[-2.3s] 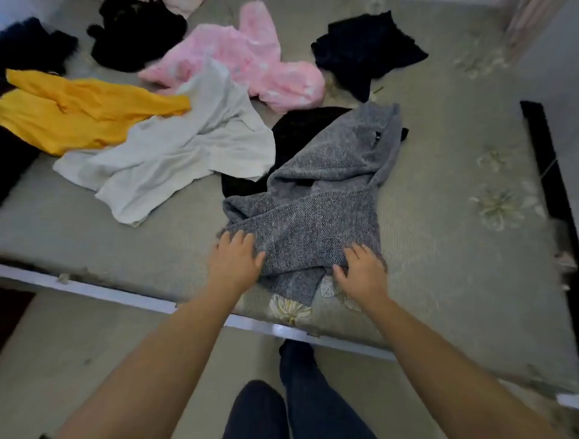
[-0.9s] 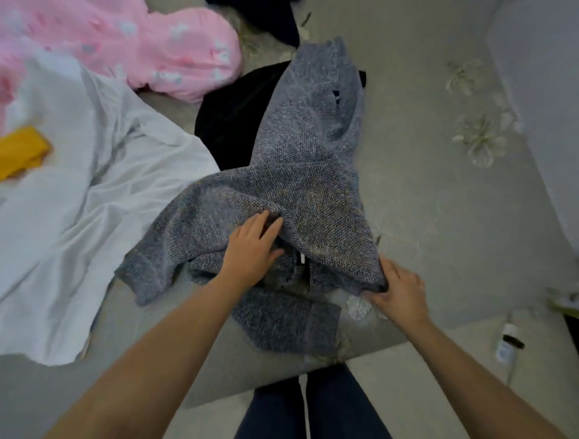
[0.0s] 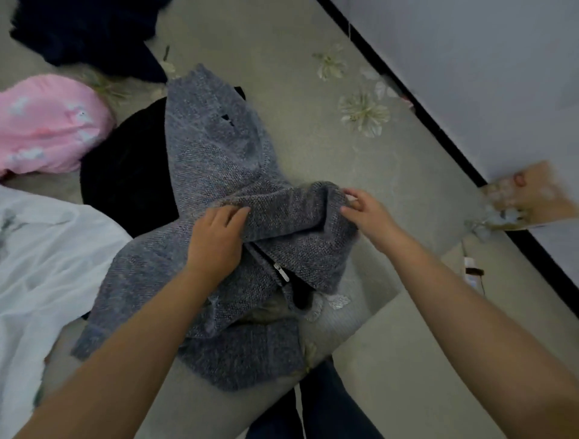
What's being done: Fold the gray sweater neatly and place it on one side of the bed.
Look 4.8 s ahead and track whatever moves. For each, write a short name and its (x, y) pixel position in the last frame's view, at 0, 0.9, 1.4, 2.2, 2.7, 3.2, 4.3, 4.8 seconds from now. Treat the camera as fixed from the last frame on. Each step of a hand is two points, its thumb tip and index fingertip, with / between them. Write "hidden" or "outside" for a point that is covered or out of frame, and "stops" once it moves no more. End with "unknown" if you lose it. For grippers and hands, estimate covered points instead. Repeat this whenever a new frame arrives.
gray hooded zip sweater: (244, 231) (252, 225) (219, 229) (53, 323) (40, 321) (71, 308) (100, 292) (61, 309)
left hand: (230, 236)/(234, 214) (305, 194)/(300, 196) (161, 177)/(150, 183) outside outside outside (40, 438)/outside outside
right hand: (341, 212)/(339, 195) (316, 290)/(326, 268) (305, 217)/(297, 216) (119, 325)/(128, 291) (92, 330)/(79, 318) (218, 257)/(216, 260) (185, 270)/(193, 254) (147, 184)/(159, 184)

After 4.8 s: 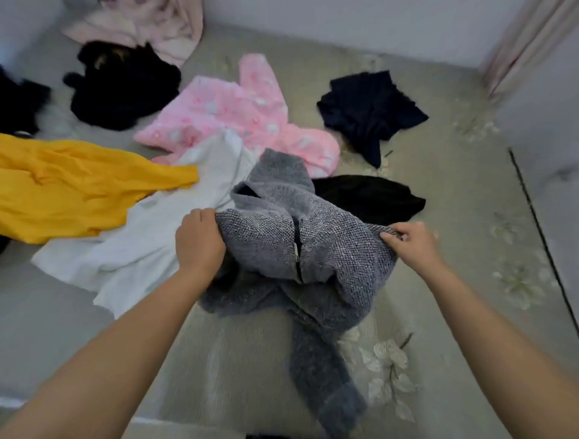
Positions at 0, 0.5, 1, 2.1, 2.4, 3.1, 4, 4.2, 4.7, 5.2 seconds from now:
gray hooded zip sweater: (299, 258) (496, 85) hidden (293, 321) (291, 325) (298, 239) (292, 271) (292, 271) (290, 280) (287, 278)
left hand: (207, 221)/(206, 215) outside unknown
right hand: (379, 232)/(381, 235) outside unknown

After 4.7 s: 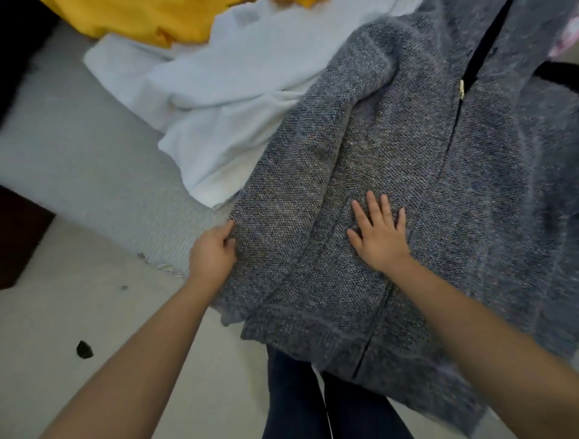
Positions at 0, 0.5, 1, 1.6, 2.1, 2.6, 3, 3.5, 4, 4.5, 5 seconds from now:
gray hooded zip sweater: (416, 208) (442, 209) (438, 208) (446, 200) (429, 187) (416, 192) (416, 192) (405, 190) (408, 189) (450, 192) (408, 191)
left hand: (227, 237)/(231, 218) (421, 150)/(422, 116) (359, 135)/(373, 110) (424, 28)/(418, 23) (379, 93)/(383, 39) (315, 136)/(337, 91) (417, 172)/(426, 138) (440, 221)/(451, 181) (440, 250)/(440, 212) (475, 142)/(482, 85) (311, 118)/(297, 74)
right hand: (347, 227)/(353, 199) (474, 238)/(481, 212) (451, 229)/(488, 219) outside (546, 135)/(570, 116) (508, 184)/(517, 153) (556, 250)/(578, 238) (566, 331)/(560, 338) outside/(578, 342) outside (479, 126)/(467, 121)

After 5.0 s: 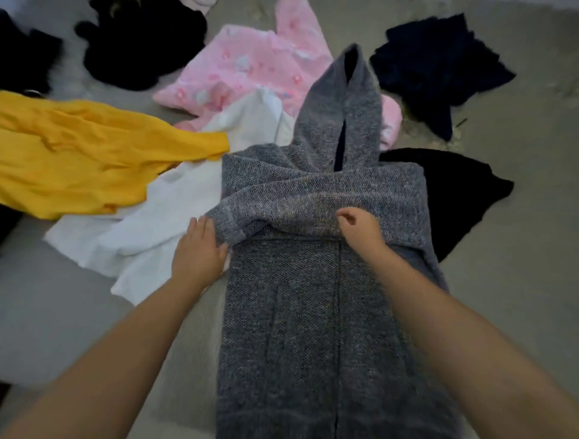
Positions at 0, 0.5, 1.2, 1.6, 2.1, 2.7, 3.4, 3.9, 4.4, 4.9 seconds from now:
gray hooded zip sweater: (330, 262) (331, 255) (330, 262) (331, 254) (329, 231) (324, 229) (327, 278) (326, 278) (329, 274) (338, 318)
left hand: (224, 242)/(206, 215) (232, 233)/(241, 210) (250, 205)/(250, 193) (267, 176)/(260, 179) (284, 163)/(268, 152) (280, 168)/(268, 154) (308, 210)/(284, 187) (295, 256)/(308, 244) (286, 241)/(303, 227) (302, 281)/(311, 255)
right hand: (340, 216)/(335, 212) (376, 232)/(366, 211) (394, 198)/(390, 187) (421, 177)/(417, 167) (372, 125)/(379, 118) (363, 155)/(356, 147) (349, 264)/(342, 254) (351, 187)/(350, 170) (346, 183)/(346, 180) (381, 303)/(371, 303)

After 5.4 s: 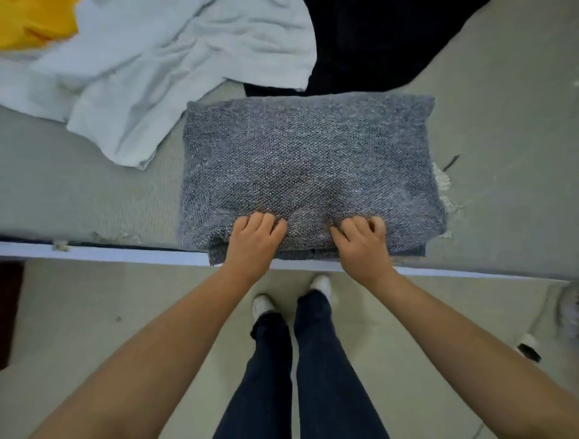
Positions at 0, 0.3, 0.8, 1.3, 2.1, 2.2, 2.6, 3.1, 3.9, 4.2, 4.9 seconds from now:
gray hooded zip sweater: (309, 174) (309, 176) (307, 178) (305, 178) (448, 189) (542, 196) outside hidden outside outside outside
left hand: (267, 234)/(274, 231) (264, 254)/(274, 235) (287, 270)/(287, 214) (293, 248)/(288, 203) (439, 136)/(503, 79) outside unknown
right hand: (344, 232)/(340, 235) (338, 242)/(342, 252) (347, 258)/(337, 221) (346, 223)/(334, 211) outside/(571, 196) outside unknown

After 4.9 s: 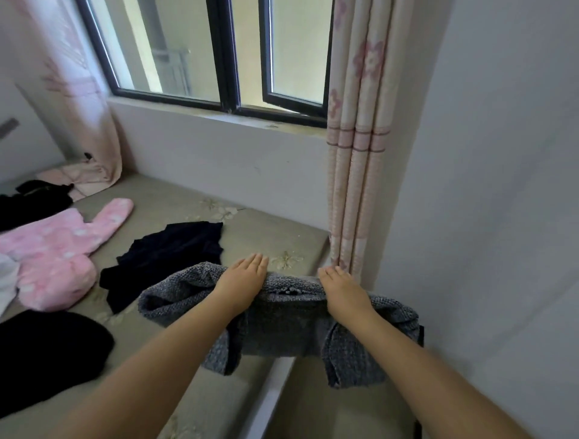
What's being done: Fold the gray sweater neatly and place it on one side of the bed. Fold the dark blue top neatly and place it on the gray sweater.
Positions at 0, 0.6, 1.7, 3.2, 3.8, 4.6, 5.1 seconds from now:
gray hooded zip sweater: (285, 308) (278, 209) (275, 228) stops
dark blue top: (163, 258) (163, 258) (163, 258) (175, 273) (192, 278) (206, 308) (203, 303)
left hand: (249, 276)/(268, 246) (258, 186)/(266, 172) (237, 257)/(240, 243) (185, 325)/(170, 327) (205, 317)/(208, 313) (151, 297)/(147, 304) (142, 296)/(141, 300)
right hand: (336, 286)/(317, 259) (306, 192)/(295, 179) (272, 259)/(271, 238) (240, 303)/(234, 314) (234, 288)/(224, 284) (185, 273)/(170, 275) (196, 249)/(197, 253)

